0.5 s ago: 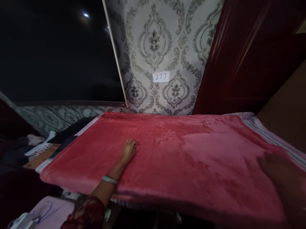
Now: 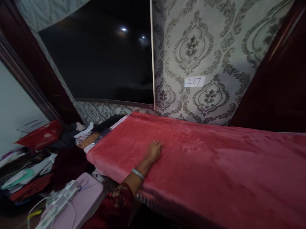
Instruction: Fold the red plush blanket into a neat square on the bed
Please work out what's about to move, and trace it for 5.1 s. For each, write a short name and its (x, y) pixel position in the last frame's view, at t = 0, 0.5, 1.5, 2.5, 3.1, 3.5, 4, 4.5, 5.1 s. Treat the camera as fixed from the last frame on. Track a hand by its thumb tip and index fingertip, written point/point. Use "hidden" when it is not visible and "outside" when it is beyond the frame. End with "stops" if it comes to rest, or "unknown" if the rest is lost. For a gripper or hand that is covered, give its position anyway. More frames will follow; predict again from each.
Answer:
red plush blanket: (201, 169) (195, 166) (188, 162) (186, 163) (185, 162) (184, 161) (183, 161) (183, 164) (185, 160)
left hand: (160, 148)/(162, 150) (160, 148)/(163, 149) (163, 149)/(163, 150) (132, 141)/(135, 141) (121, 136)/(124, 137) (120, 132)/(123, 132) (120, 130)/(122, 130) (119, 132)/(120, 134) (116, 127)/(117, 126)

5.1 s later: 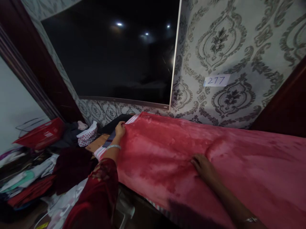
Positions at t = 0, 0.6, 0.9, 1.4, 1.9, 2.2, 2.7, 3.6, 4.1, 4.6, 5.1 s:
red plush blanket: (213, 167) (211, 166) (212, 166) (218, 169) (221, 183) (240, 185) (251, 177) (285, 190) (254, 181) (252, 182) (252, 184)
left hand: (128, 127)/(128, 126) (128, 133)/(130, 130) (132, 135)/(134, 134) (127, 124)/(129, 124) (123, 108)/(125, 108) (124, 95)/(124, 95) (128, 92)/(130, 93) (209, 151)/(206, 144) (197, 138)/(194, 139) (198, 135)/(195, 137) (190, 136)/(188, 135)
right hand: (192, 160)/(190, 160) (192, 159)/(190, 160) (192, 160)/(190, 160) (193, 157)/(188, 156) (214, 147)/(210, 148) (244, 137)/(236, 136) (269, 130)/(260, 129) (209, 147)/(205, 148) (263, 163)/(259, 152) (251, 167)/(245, 157) (290, 161)/(279, 160)

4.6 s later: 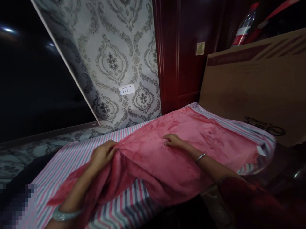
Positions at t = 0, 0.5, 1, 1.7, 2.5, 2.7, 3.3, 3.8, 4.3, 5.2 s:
red plush blanket: (163, 156) (163, 157) (149, 147) (153, 136) (146, 155) (148, 157) (148, 149) (151, 154) (150, 146) (153, 148)
left hand: (117, 147)/(118, 149) (114, 150)/(115, 148) (25, 141)/(25, 142) outside (81, 137)/(79, 141) (89, 141)/(87, 145) (94, 136)/(92, 137) (94, 143)/(91, 144) (80, 176)/(75, 175) (69, 193)/(67, 198)
right hand: (165, 144)/(161, 139) (173, 131)/(171, 132) (199, 106)/(197, 106) (233, 72)/(230, 71) (177, 111)/(177, 112) (175, 115)/(175, 117) (171, 114)/(173, 115) (170, 119)/(171, 118) (166, 157)/(161, 151) (171, 159)/(168, 157)

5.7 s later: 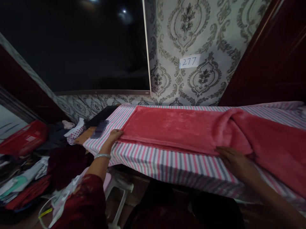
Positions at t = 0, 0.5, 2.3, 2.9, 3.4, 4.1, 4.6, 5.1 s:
red plush blanket: (206, 132) (204, 132) (187, 134) (164, 131) (152, 129) (146, 131) (163, 128) (190, 130)
right hand: (221, 154)/(215, 150) (222, 151)/(211, 146) (177, 124)/(175, 123) (144, 112)/(145, 109) (138, 109)/(138, 109) (132, 111)/(133, 108) (149, 130)/(146, 125) (181, 150)/(177, 141)

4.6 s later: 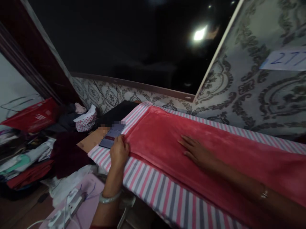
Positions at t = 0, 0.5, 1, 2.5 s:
red plush blanket: (215, 162) (275, 187) (257, 174) hidden
right hand: (182, 152)/(177, 141) (252, 219)/(238, 194) outside unknown

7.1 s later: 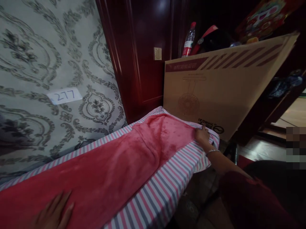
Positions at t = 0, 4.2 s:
left hand: (67, 211)/(72, 194) (130, 182)/(136, 177)
right hand: (196, 132)/(194, 130) (186, 126)/(188, 126)

